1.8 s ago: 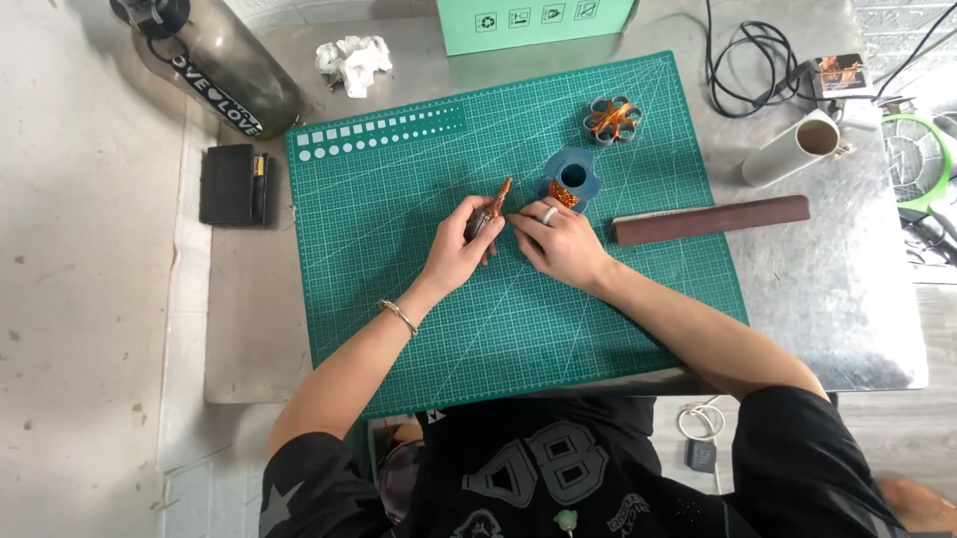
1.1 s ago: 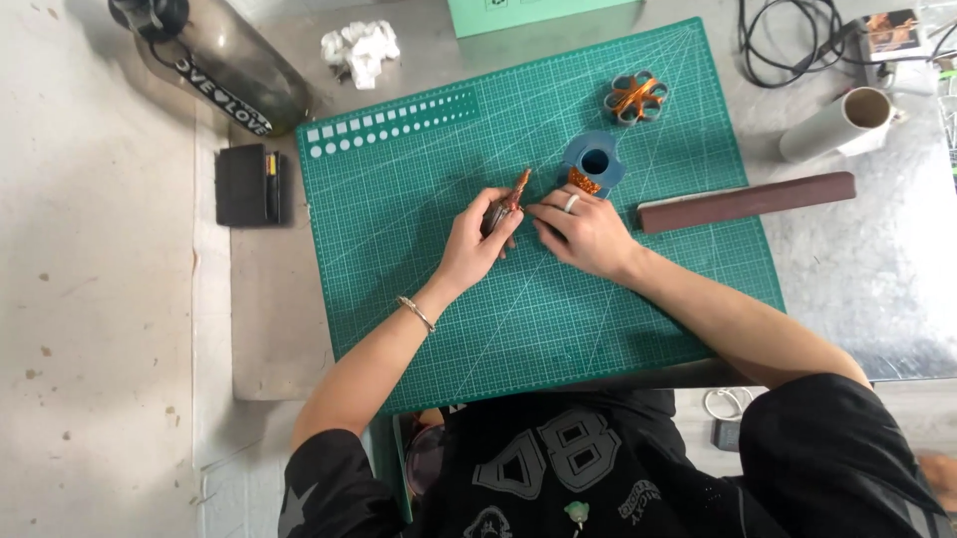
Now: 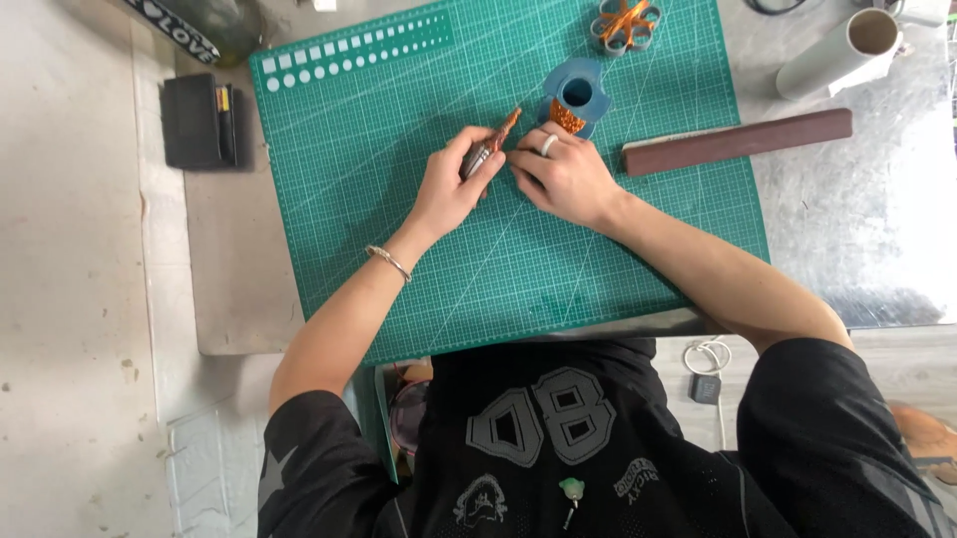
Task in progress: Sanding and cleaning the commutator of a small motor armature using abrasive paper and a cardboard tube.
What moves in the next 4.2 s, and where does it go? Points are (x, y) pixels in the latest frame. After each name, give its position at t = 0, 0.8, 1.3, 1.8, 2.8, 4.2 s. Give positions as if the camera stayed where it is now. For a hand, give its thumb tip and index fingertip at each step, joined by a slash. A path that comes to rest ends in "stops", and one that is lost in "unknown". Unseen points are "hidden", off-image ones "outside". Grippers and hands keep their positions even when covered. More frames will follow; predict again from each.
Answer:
small motor armature wound with copper wire: (489, 148) (493, 187) (502, 203) (493, 175) (502, 168) (501, 167)
left hand: (504, 156)/(502, 146) (510, 188)/(496, 173) (520, 209)/(511, 209) (506, 192)/(507, 162) (515, 178)/(518, 166) (514, 173)/(518, 166)
right hand: (514, 164)/(515, 163) (511, 170)/(516, 179) (514, 182)/(510, 182) (523, 173)/(519, 162) (518, 182)/(527, 184) (518, 181)/(527, 182)

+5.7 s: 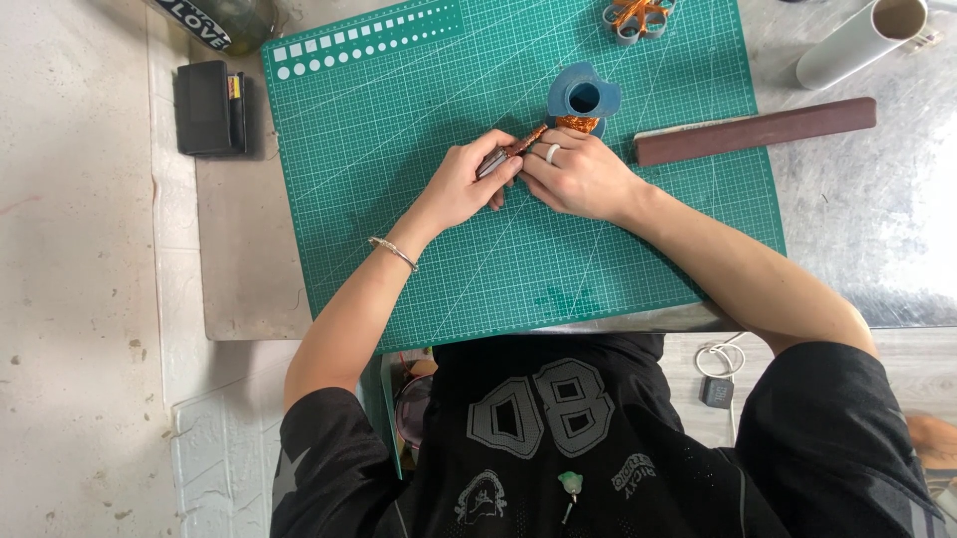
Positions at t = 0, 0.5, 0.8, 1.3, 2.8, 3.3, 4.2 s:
blue spool of copper wire: (580, 106) (580, 106) (609, 101) (609, 98) (625, 106) (651, 102) (661, 94)
left hand: (520, 161)/(524, 155) (514, 156)/(514, 145) (513, 154)/(513, 145) (511, 157)/(507, 160) stops
right hand: (522, 170)/(534, 172) (519, 168)/(521, 158) (515, 180)/(517, 155) (544, 158)/(538, 153) (621, 95)/(645, 105) (639, 83)/(666, 89) (532, 164)/(525, 125)

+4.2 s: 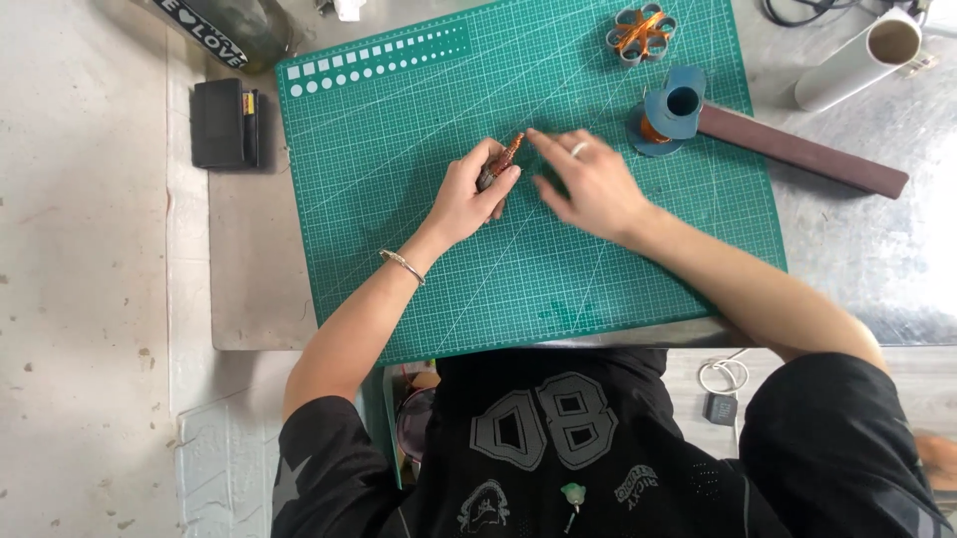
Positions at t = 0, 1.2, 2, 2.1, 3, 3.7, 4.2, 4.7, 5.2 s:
small motor armature wound with copper wire: (498, 164) (516, 201) (526, 208) (524, 201) (538, 197) (512, 162) (525, 194) (536, 222) (528, 201)
left hand: (518, 172)/(514, 175) (528, 220)/(536, 183) (544, 224)/(539, 193) (539, 218)/(527, 189) (537, 215)/(532, 185) (517, 180)/(516, 144) (532, 200)/(538, 172) (548, 233)/(528, 210) (540, 212)/(528, 195)
right hand: (537, 179)/(531, 142) (526, 202)/(536, 207) (540, 200)/(545, 202) (541, 196)/(541, 198) (538, 166)/(531, 163) (537, 177)/(538, 190) (542, 162)/(542, 172) (538, 175)/(537, 182) (531, 191)/(536, 199)

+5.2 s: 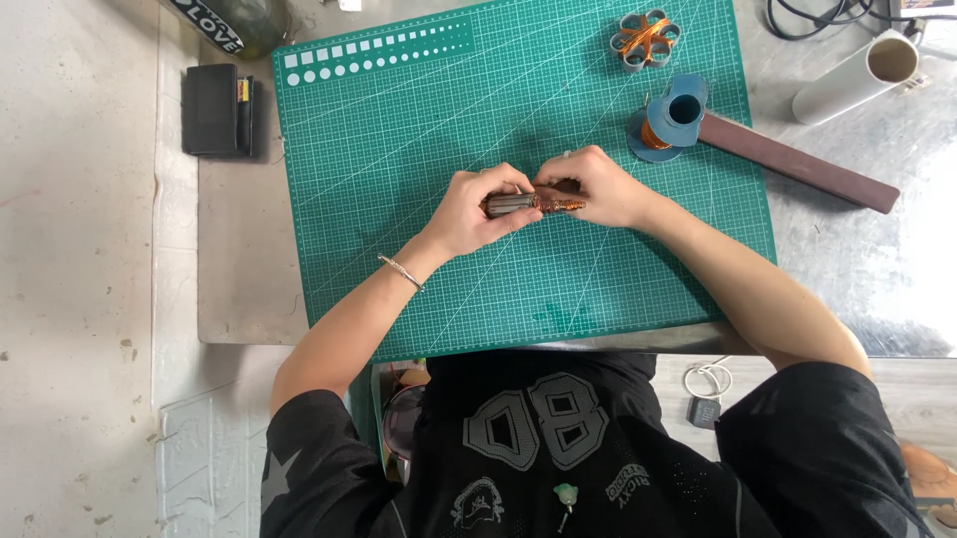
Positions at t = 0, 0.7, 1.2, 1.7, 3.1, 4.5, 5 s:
small motor armature wound with copper wire: (528, 203) (532, 206) (520, 181) (528, 192) (529, 197) (506, 153) (508, 187)
blue spool of copper wire: (668, 121) (668, 121) (668, 121) (668, 121) (668, 121) (668, 121) (647, 121)
left hand: (539, 215)/(528, 197) (545, 219)/(540, 200) (530, 189)/(523, 178) (541, 204)/(527, 186) (543, 213)/(538, 190) (511, 156)/(502, 155) (527, 181)/(518, 179)
right hand: (531, 193)/(536, 201) (535, 194)/(539, 205) (535, 186)/(538, 196) (544, 187)/(539, 193) (542, 193)/(533, 197) (537, 179)/(532, 176) (527, 188)/(541, 192)

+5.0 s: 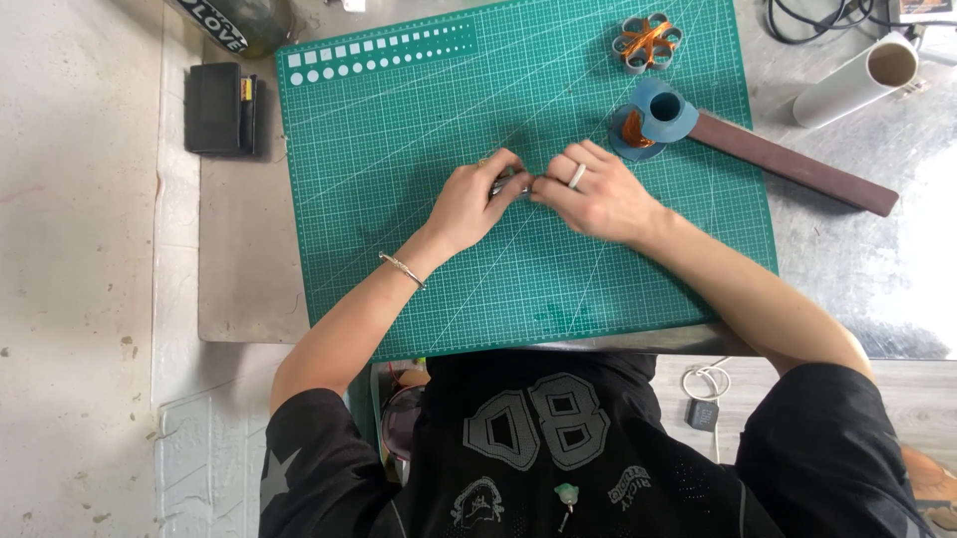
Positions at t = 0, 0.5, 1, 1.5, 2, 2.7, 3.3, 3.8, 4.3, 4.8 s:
small motor armature wound with copper wire: (510, 187) (532, 213) (534, 216) (532, 216) (522, 192) (522, 170) (519, 185) (525, 230) (533, 234) (532, 234)
blue spool of copper wire: (649, 121) (643, 122) (643, 122) (643, 122) (643, 122) (625, 134) (601, 132) stops
left hand: (530, 181)/(521, 179) (526, 191)/(527, 208) (539, 200)/(532, 215) (536, 198)/(530, 213) (521, 184)/(527, 191) (527, 175)/(514, 162) (529, 186)/(518, 180) (544, 224)/(526, 232) (541, 216)/(512, 235) (543, 213)/(513, 239)
right hand: (529, 187)/(543, 191) (533, 185)/(546, 189) (537, 190)/(545, 196) (531, 182)/(537, 186) (534, 172)/(543, 181) (531, 186)/(545, 190) (524, 203)/(540, 201) (521, 218)/(536, 192) (519, 209)/(536, 191) (525, 202)/(534, 188)

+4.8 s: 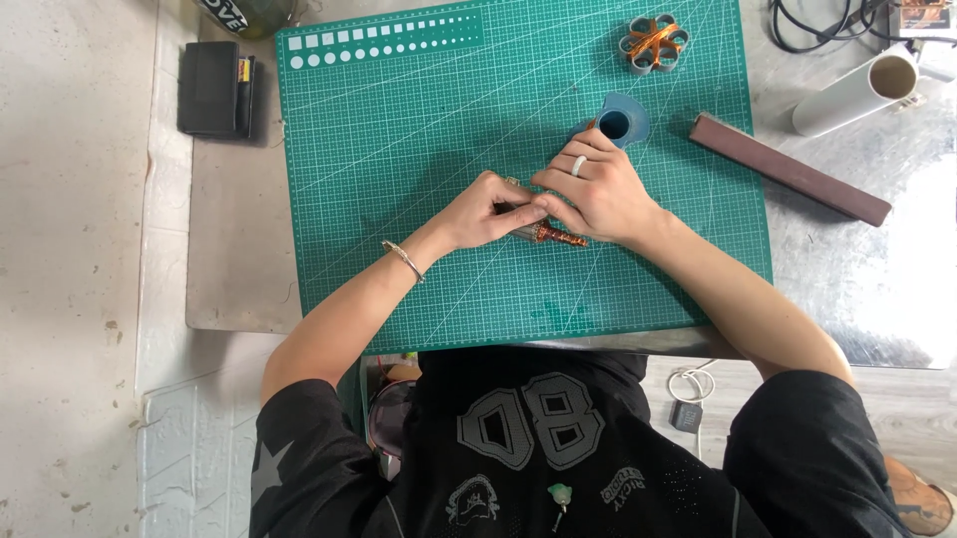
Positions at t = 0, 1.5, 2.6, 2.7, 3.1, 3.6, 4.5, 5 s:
small motor armature wound with copper wire: (535, 230) (476, 148) (490, 163) (499, 174) (511, 188) (498, 155) (532, 216) (538, 223)
blue spool of copper wire: (612, 129) (603, 149) (653, 127) stops
left hand: (548, 210)/(515, 234) (466, 125)/(493, 143) (484, 137)/(508, 158) (495, 148)/(521, 165) (513, 158)/(533, 180) (486, 133)/(501, 160) (543, 215)/(543, 217) (537, 212)/(544, 222)
right hand: (531, 197)/(540, 185) (588, 132)/(631, 152) (606, 119)/(616, 112) (563, 154)/(554, 122) (537, 184)/(537, 184) (525, 207)/(525, 204) (538, 191)/(543, 202) (535, 183)/(543, 195)

